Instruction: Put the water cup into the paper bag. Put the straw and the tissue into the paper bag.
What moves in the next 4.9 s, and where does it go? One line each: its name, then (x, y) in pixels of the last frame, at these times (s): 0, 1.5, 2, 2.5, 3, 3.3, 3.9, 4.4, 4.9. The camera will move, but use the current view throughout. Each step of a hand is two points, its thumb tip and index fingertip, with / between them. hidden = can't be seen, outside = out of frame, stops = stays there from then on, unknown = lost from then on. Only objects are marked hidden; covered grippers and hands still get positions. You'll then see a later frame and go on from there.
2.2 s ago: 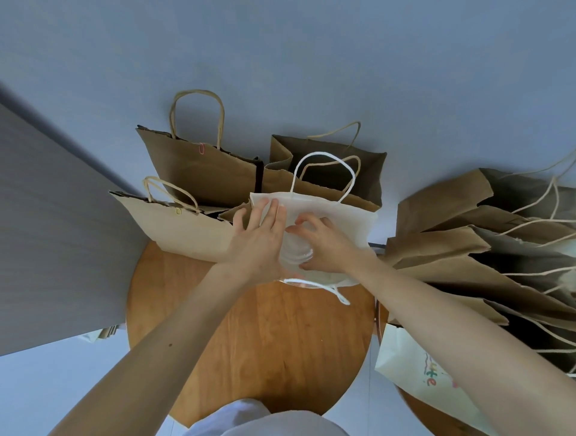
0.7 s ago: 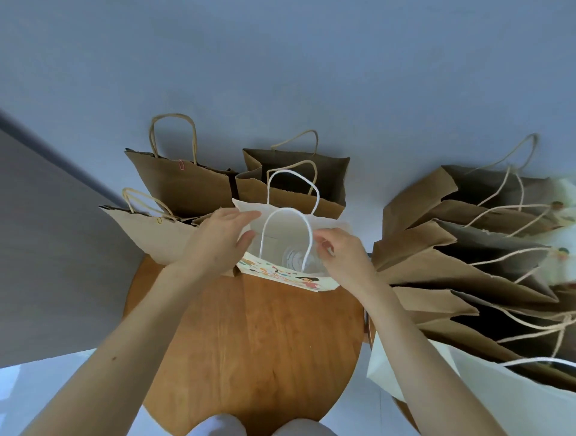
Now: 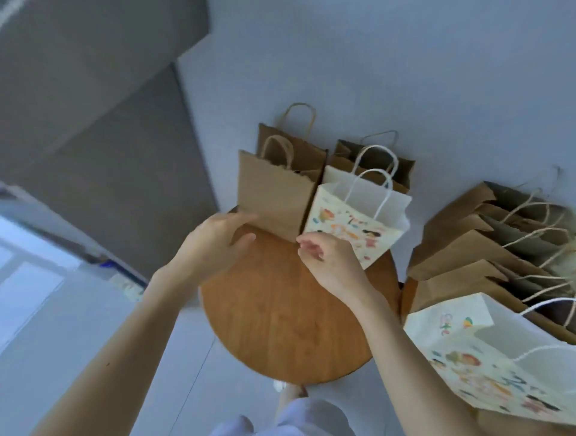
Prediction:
wrapped black straw: hidden hidden hidden outside outside outside outside outside (95, 299)
white tissue: hidden outside outside outside outside outside outside outside (37, 303)
left hand: (252, 231)/(259, 211) outside outside outside outside outside outside outside (70, 307)/(55, 303)
right hand: (299, 247)/(293, 237) outside outside outside outside outside outside outside (91, 296)/(85, 289)

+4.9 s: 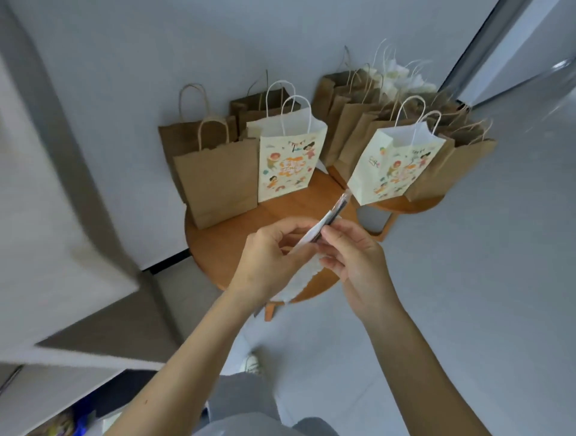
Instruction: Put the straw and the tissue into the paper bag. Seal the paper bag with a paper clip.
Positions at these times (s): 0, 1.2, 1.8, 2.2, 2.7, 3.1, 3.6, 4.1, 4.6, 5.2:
white illustrated paper bag: (288, 157) (288, 157) (283, 158) (278, 163) stops
wrapped black straw: (306, 245) (329, 110) (328, 68) (308, 104) (286, 136) hidden hidden hidden hidden hidden
white tissue: (301, 261) (334, 103) (332, 60) (311, 94) (302, 125) hidden hidden hidden hidden hidden
left hand: (317, 244)/(330, 226) (282, 118)/(277, 114) (290, 139)/(266, 116) (295, 147)/(264, 115) (293, 143)/(261, 112) (284, 116)/(268, 98) (274, 117)/(262, 99) (219, 329)/(180, 309) outside outside
right hand: (319, 227)/(318, 222) (333, 97)/(333, 97) (336, 48)/(333, 55) (312, 89)/(311, 90) (293, 111)/(286, 101) (303, 88)/(296, 81) (294, 110)/(283, 105) (242, 294)/(217, 293) outside outside

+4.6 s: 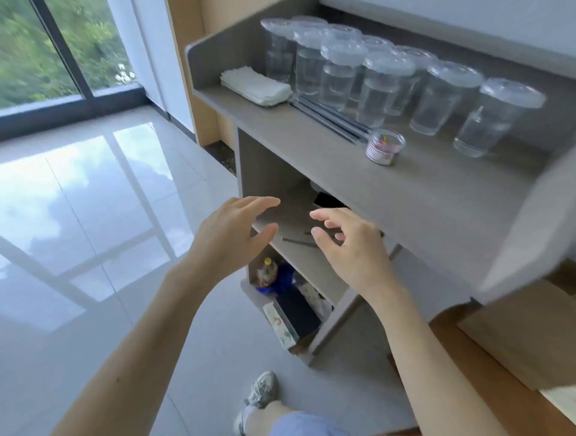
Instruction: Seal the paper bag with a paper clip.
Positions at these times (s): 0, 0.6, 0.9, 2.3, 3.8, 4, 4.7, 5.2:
small white paper clip: hidden hidden hidden (381, 144) (384, 147) (398, 182) outside outside
left hand: (276, 221)/(280, 196) (332, 119)/(341, 111) (356, 110)/(371, 112) (368, 107)/(382, 113) (353, 132)/(369, 137) (361, 160)/(379, 163) outside outside
right hand: (314, 227)/(308, 211) (363, 129)/(362, 119) (387, 135)/(385, 129) (386, 135)/(384, 137) (385, 150)/(379, 140) (399, 188)/(394, 174) outside outside

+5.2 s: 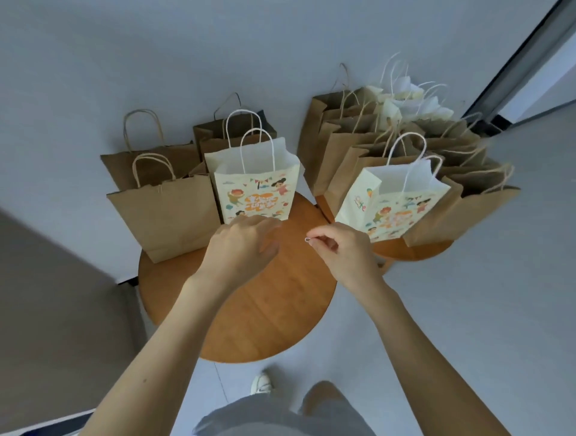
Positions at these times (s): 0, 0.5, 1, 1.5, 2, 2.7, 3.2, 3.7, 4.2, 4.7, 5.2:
white illustrated paper bag: (256, 184) (256, 184) (257, 170) (257, 172) (257, 175) (258, 174) (258, 174) (257, 173) (260, 172) (266, 176) (273, 181)
small white paper clip: (308, 239) (284, 157) (274, 154) (259, 158) (254, 161) (254, 160) (256, 162) (254, 160) hidden hidden hidden
left hand: (278, 238)/(281, 217) (266, 175)/(254, 152) (264, 175)/(243, 140) (253, 166)/(251, 158) (252, 176)/(252, 170) (251, 178)/(253, 169) (251, 177)/(252, 167) (248, 180)/(250, 170) (246, 168)/(234, 155) (247, 172)/(242, 163) (246, 173)/(242, 172)
right hand: (312, 238)/(308, 233) (292, 158)/(286, 155) (277, 154)/(272, 153) (261, 159)/(257, 155) (255, 156)/(253, 154) (255, 159)/(251, 153) (260, 166)/(257, 158) (257, 162)/(259, 161) (269, 166)/(269, 150) (285, 174)/(273, 158) (286, 159)/(283, 158)

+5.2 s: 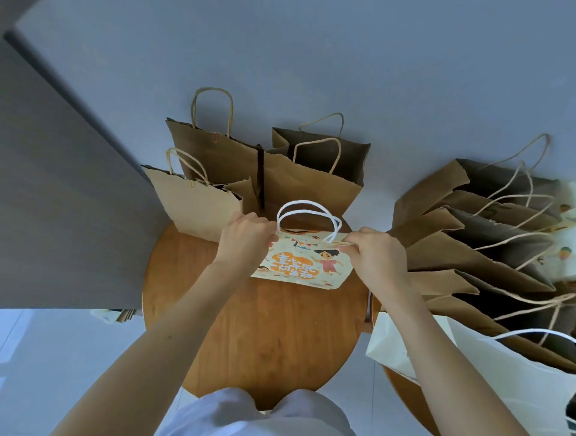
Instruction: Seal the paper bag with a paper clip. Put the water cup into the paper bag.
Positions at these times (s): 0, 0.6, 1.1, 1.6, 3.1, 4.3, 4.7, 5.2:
white illustrated paper bag: (300, 259) (252, 294) (191, 291) (165, 257) stops
left hand: (276, 228)/(277, 220) (229, 250)/(240, 246) (164, 246)/(175, 243) (130, 220)/(139, 220) outside outside outside outside
right hand: (337, 240)/(339, 232) (289, 284)/(302, 284) (228, 272)/(238, 273) (205, 239)/(205, 242) (69, 405)/(75, 354) outside outside outside

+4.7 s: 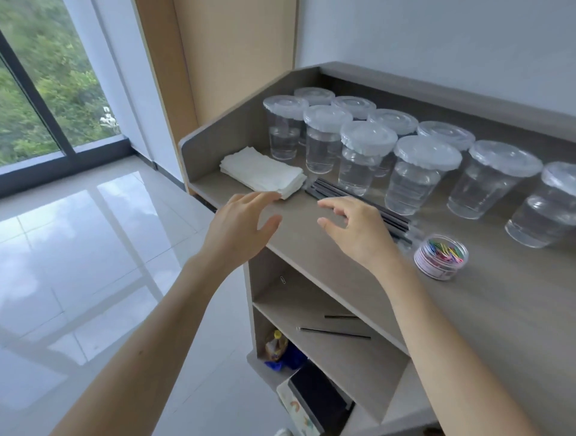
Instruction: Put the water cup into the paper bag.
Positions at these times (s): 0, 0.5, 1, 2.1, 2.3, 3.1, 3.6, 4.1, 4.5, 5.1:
clear lidded water cup: (419, 173) (419, 173) (412, 176) outside outside hidden outside outside outside outside
left hand: (279, 215)/(279, 193) (316, 157)/(321, 145) (364, 146)/(375, 132) outside outside outside outside outside outside outside
right hand: (318, 218)/(315, 200) (367, 158)/(367, 148) (394, 159)/(423, 140) outside outside unknown

